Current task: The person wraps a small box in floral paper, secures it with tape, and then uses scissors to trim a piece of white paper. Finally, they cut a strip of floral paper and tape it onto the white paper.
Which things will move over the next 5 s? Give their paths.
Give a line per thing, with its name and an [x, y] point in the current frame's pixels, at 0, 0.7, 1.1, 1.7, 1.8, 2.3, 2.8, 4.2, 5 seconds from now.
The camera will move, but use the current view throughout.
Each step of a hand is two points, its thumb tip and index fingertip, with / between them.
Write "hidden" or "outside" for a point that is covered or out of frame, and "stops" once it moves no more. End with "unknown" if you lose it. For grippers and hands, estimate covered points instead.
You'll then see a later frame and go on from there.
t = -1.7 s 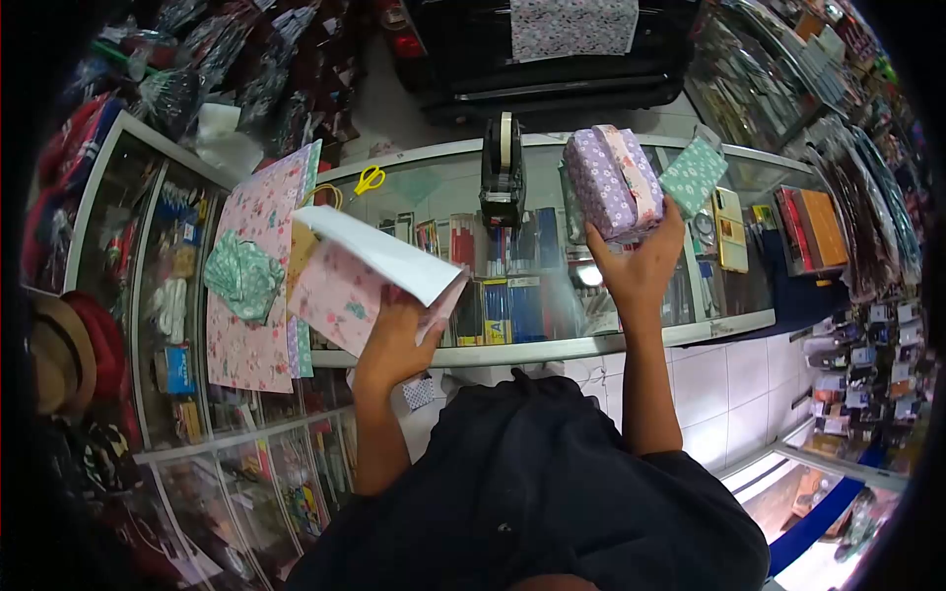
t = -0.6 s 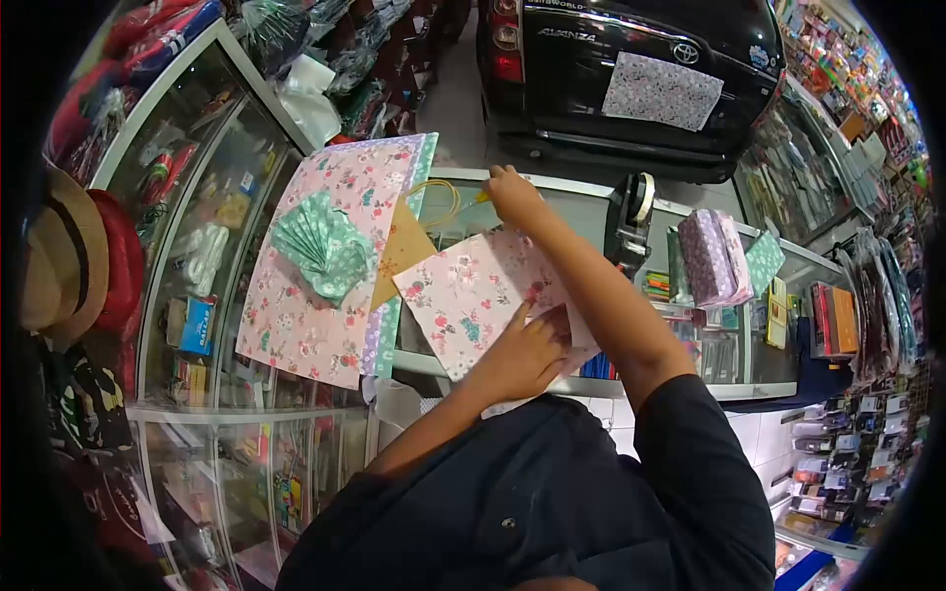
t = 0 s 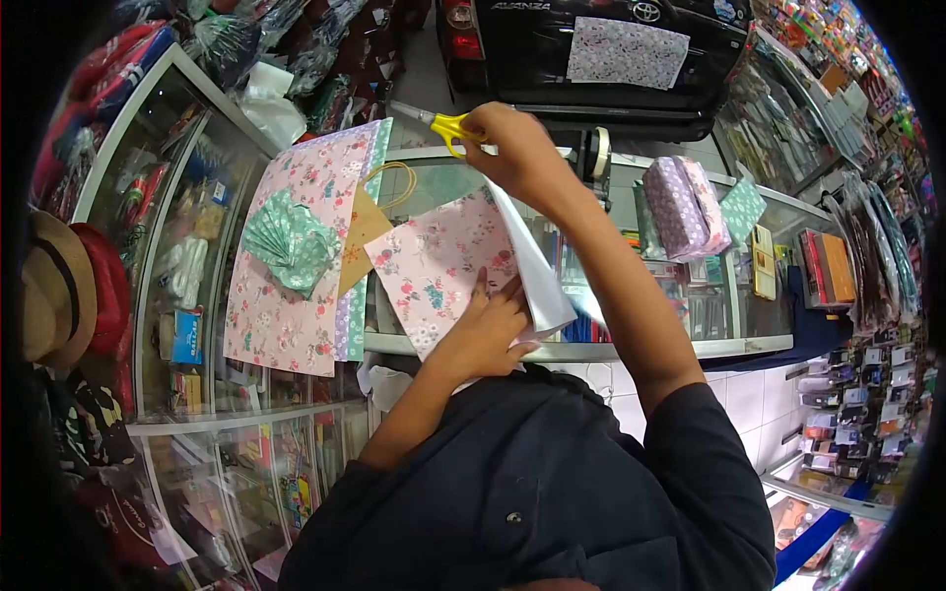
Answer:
pink floral paper sheet with white back: [458, 276] [489, 276] [523, 284] [438, 200] [451, 205] [536, 251] [521, 274] [466, 277] [472, 282]
yellow-handled scissors: [440, 124] [646, 306] [661, 298] [677, 288] [652, 305] [618, 287] [577, 278] [723, 250] [439, 143]
purple floral wrapped box: [684, 208] [684, 208] [684, 208] [684, 208] [684, 208] [684, 208] [684, 208] [699, 210] [419, 162]
left hand: [532, 347]/[535, 309] [555, 374]/[574, 298] [519, 367]/[569, 330] [400, 346]/[383, 299] [430, 341]/[434, 300] [467, 337]/[434, 317] [412, 335]/[314, 317] [497, 238]/[513, 237] [525, 260]/[553, 254]
right hand: [468, 146]/[473, 128] [623, 331]/[631, 318] [639, 318]/[644, 311] [680, 294]/[649, 287] [659, 305]/[619, 300] [596, 305]/[614, 281] [580, 302]/[592, 271] [690, 248]/[746, 244] [446, 179]/[450, 123]

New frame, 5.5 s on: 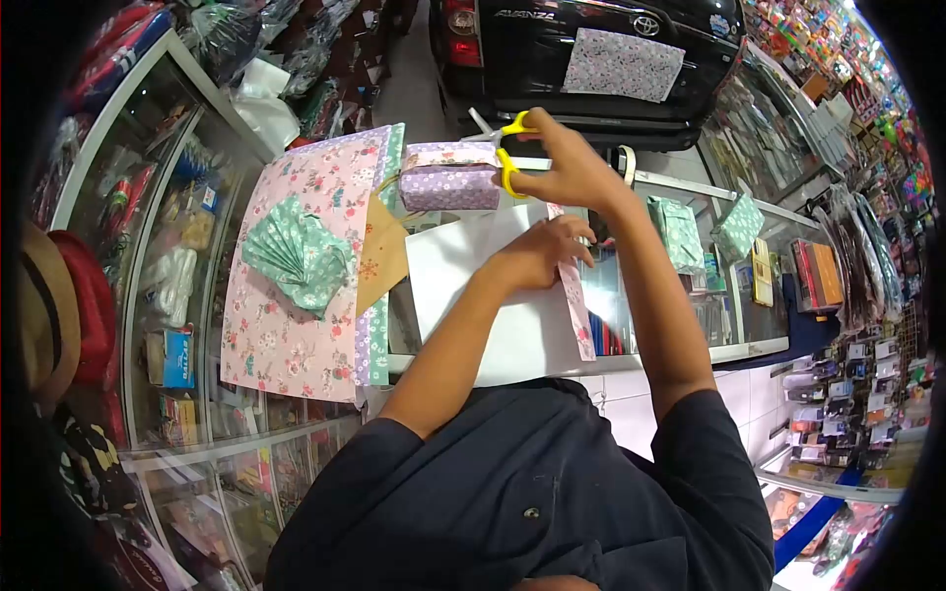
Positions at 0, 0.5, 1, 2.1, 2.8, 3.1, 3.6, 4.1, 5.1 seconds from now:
pink floral paper sheet with white back: [495, 295] [510, 293] [518, 293] [544, 296] stops
yellow-handled scissors: [503, 143] [627, 304] [639, 318] [633, 410] [635, 403] [634, 402] [634, 400] [633, 401] [632, 391]
left hand: [560, 271]/[585, 269] [573, 265]/[591, 258] [596, 272]/[619, 247] [626, 325]/[626, 318] [625, 325]/[627, 321] [624, 324]/[627, 320] [625, 295]/[641, 269] [626, 339]/[642, 331] [629, 338]/[632, 333]
right hand: [512, 183]/[522, 132] [607, 324]/[636, 303] [624, 330]/[653, 315] [618, 421]/[632, 437] [620, 410]/[633, 434] [620, 409]/[638, 433] [620, 409]/[630, 431] [619, 410]/[631, 433] [619, 400]/[637, 423]

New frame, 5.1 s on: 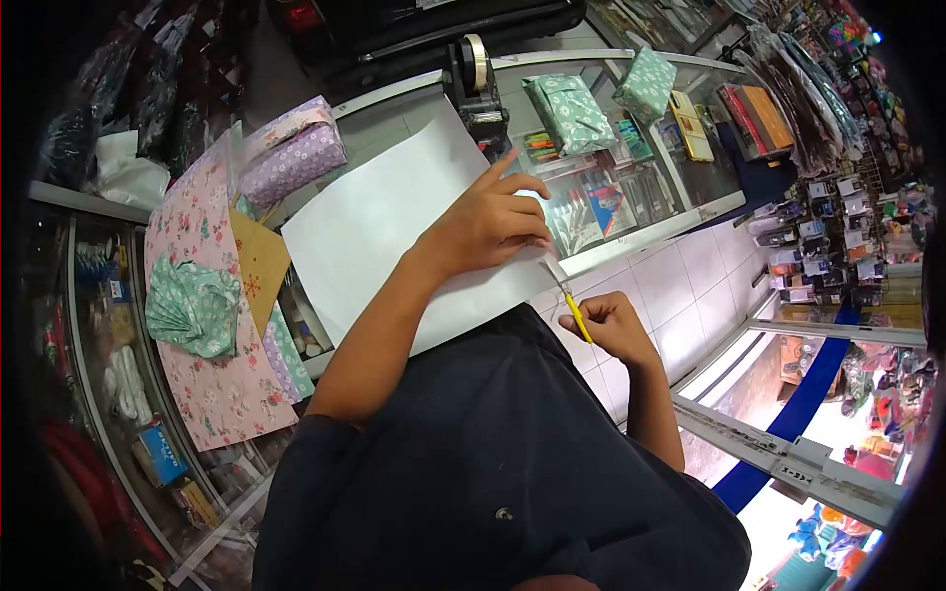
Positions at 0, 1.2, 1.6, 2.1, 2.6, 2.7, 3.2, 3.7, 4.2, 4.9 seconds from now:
yellow-handled scissors: [571, 304] [569, 293] [567, 292] [568, 290] [564, 284] [563, 280] stops
left hand: [541, 249]/[542, 243] [510, 205]/[527, 184] [516, 212]/[527, 202] [522, 215]/[522, 210] [524, 213]/[523, 207] [522, 213]/[522, 206] [516, 210]/[519, 206] [516, 212]/[519, 208] [521, 210]/[520, 207] [497, 184]/[501, 150]
right hand: [558, 320]/[590, 338] [560, 310]/[588, 331] [557, 308]/[583, 328] [557, 304]/[583, 325] [550, 300]/[583, 321] [550, 298]/[585, 317] [548, 293]/[580, 316] [546, 291]/[577, 312] [542, 286]/[574, 311] [545, 294]/[575, 314]

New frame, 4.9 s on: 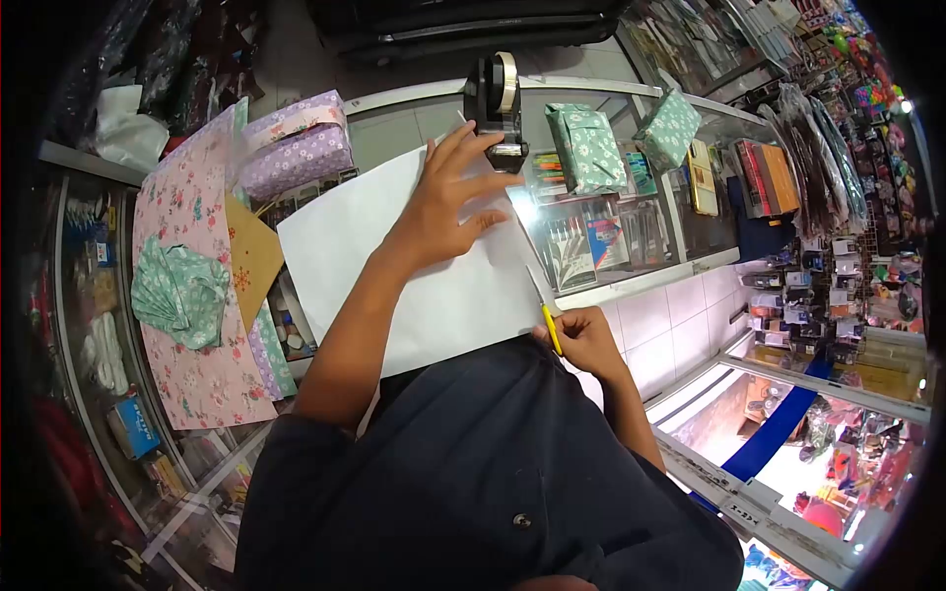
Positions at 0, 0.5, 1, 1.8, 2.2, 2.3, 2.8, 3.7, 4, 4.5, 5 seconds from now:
yellow-handled scissors: [547, 313] [545, 305] [539, 290] [538, 289] [534, 282] [534, 282] [533, 276] [529, 272] [529, 270] [527, 266] [527, 261]
left hand: [504, 220]/[515, 186] [507, 217]/[508, 205] [504, 213]/[505, 204] [502, 213]/[506, 202] [500, 211]/[505, 199] [500, 211]/[505, 199] [500, 211]/[506, 201] [503, 210]/[506, 202] [503, 211]/[506, 201] [502, 209]/[506, 201] [470, 168]/[469, 130]
right hand: [532, 329]/[557, 351] [530, 322]/[555, 343] [526, 309]/[551, 328] [523, 308]/[547, 327] [521, 298]/[548, 320] [522, 298]/[549, 319] [518, 292]/[549, 315] [514, 289]/[548, 311] [514, 285]/[546, 307] [513, 283]/[543, 305] [512, 276]/[547, 301]

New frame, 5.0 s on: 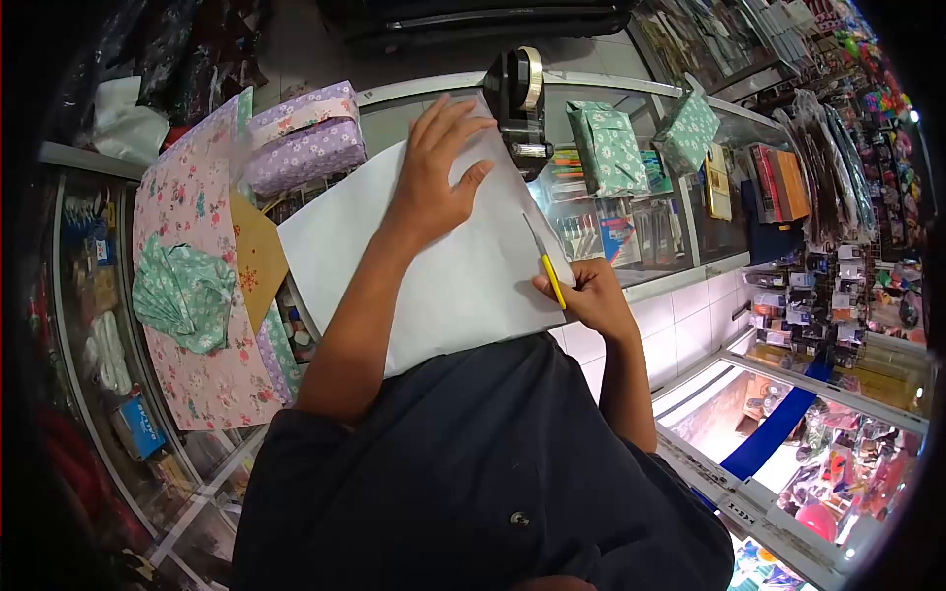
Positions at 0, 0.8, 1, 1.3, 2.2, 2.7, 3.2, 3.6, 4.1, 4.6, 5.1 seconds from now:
yellow-handled scissors: [547, 264] [549, 268] [545, 261] [540, 253] [537, 248] [539, 243] [538, 233] stops
left hand: [491, 168]/[492, 128] [502, 182]/[456, 105] [504, 182]/[453, 102] [507, 181]/[454, 101] [478, 148]/[454, 99] [474, 148]/[454, 99] [473, 147]/[453, 98] [470, 147]/[450, 99] [467, 145]/[451, 97] [466, 145]/[450, 97] [480, 174]/[502, 132]
right hand: [532, 279]/[565, 305] [538, 283]/[564, 304] [535, 277]/[562, 299] [528, 267]/[561, 292] [524, 261]/[552, 288] [529, 258]/[551, 280] [526, 249]/[555, 271] [534, 244]/[564, 268] [517, 240]/[544, 264] [518, 238]/[543, 264] [525, 249]/[560, 267]

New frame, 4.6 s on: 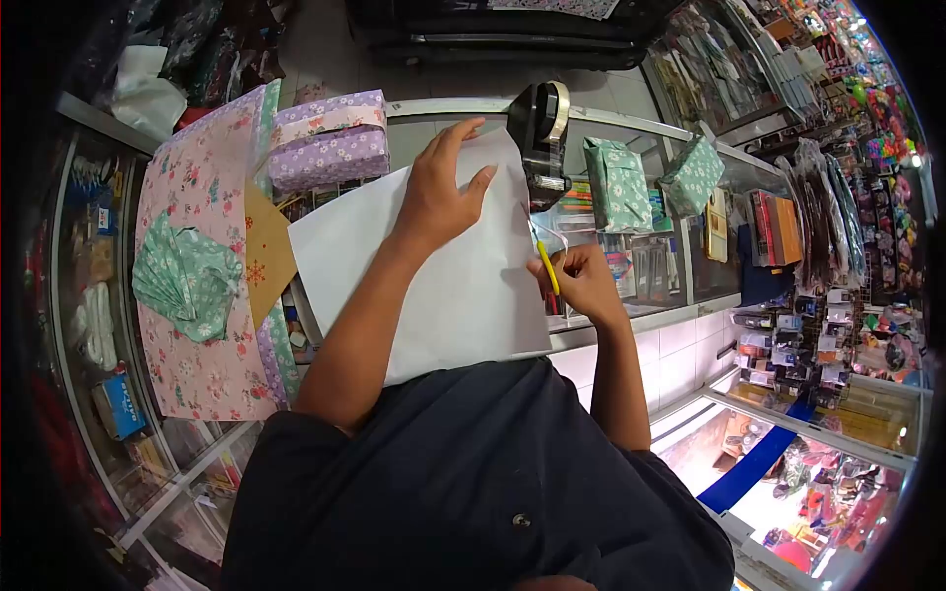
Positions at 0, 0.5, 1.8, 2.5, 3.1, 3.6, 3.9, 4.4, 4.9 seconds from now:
pink floral paper sheet with white back: [426, 262] [430, 259] [427, 264] [426, 254] [428, 247] [426, 255] [424, 286] [429, 321] [412, 273]
yellow-handled scissors: [542, 253] [546, 259] [531, 241] [528, 230] [542, 243] [527, 237] [514, 248] [494, 259] [521, 248]
left hand: [490, 170]/[481, 121] [501, 200]/[529, 163] [517, 192]/[517, 180] [504, 182]/[503, 139] [463, 159]/[443, 100] [470, 179]/[445, 93] [440, 173]/[398, 98] [307, 180]/[305, 142] [171, 74]/[189, 45]
right hand: [527, 264]/[548, 291] [536, 276]/[566, 296] [539, 272]/[575, 278] [517, 253]/[544, 263] [525, 269]/[556, 266] [515, 266]/[529, 256] [513, 273]/[516, 259] [492, 284]/[493, 260] [521, 272]/[520, 246]

